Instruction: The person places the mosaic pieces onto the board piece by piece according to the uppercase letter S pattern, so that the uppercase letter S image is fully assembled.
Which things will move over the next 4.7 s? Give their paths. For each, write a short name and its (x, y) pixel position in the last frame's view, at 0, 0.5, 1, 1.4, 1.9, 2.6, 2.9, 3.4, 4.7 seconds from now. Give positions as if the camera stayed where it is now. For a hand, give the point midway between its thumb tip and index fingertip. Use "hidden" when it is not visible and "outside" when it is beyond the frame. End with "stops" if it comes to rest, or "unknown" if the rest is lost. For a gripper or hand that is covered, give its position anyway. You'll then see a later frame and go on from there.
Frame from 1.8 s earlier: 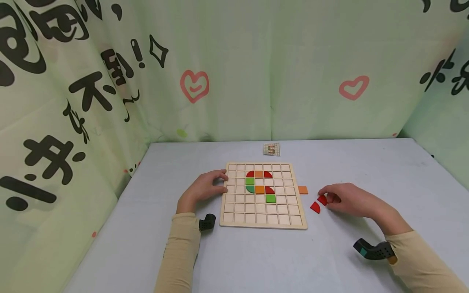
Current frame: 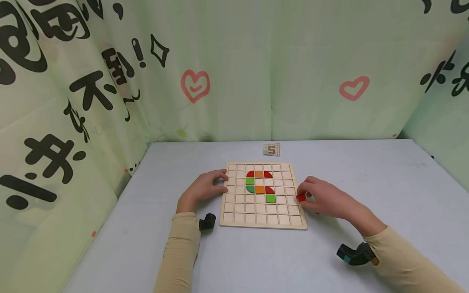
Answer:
red quarter-circle tile: (301, 198) (281, 201) (275, 201) (277, 203) (273, 207) stops
right hand: (304, 200) (286, 203) (280, 202) (281, 205) (279, 208) (277, 207) (277, 207) (276, 207) (307, 182)

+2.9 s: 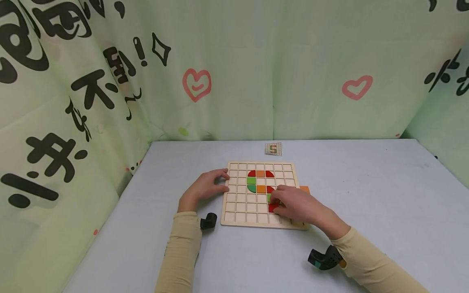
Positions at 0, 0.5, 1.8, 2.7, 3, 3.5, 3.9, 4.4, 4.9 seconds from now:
orange square tile: (305, 190) (305, 190) (305, 190) (305, 190) (307, 188) (308, 188) (308, 186) (304, 185) (294, 186)
right hand: (279, 207) (278, 207) (309, 181) (308, 190) (311, 187) (310, 189) (310, 187) (306, 186) (296, 187)

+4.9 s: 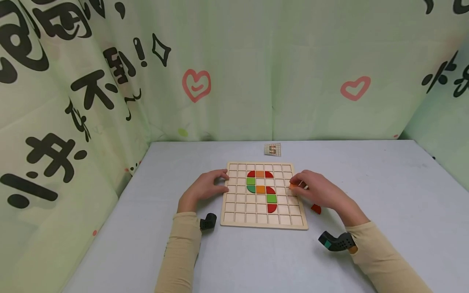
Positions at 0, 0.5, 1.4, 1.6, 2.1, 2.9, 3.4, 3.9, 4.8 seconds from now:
orange square tile: (293, 186) (276, 201) (262, 208) stops
right hand: (295, 187) (278, 200) (269, 208) (268, 207) (268, 207) (310, 193) (320, 200) (321, 209) (317, 205)

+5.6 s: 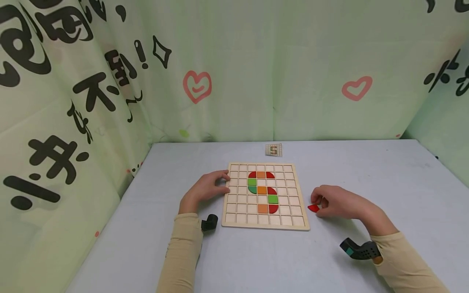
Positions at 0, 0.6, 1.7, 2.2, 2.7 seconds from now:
red quarter-circle tile: (313, 208) (307, 200) (253, 208) stops
right hand: (319, 208) (312, 201) (258, 207) stops

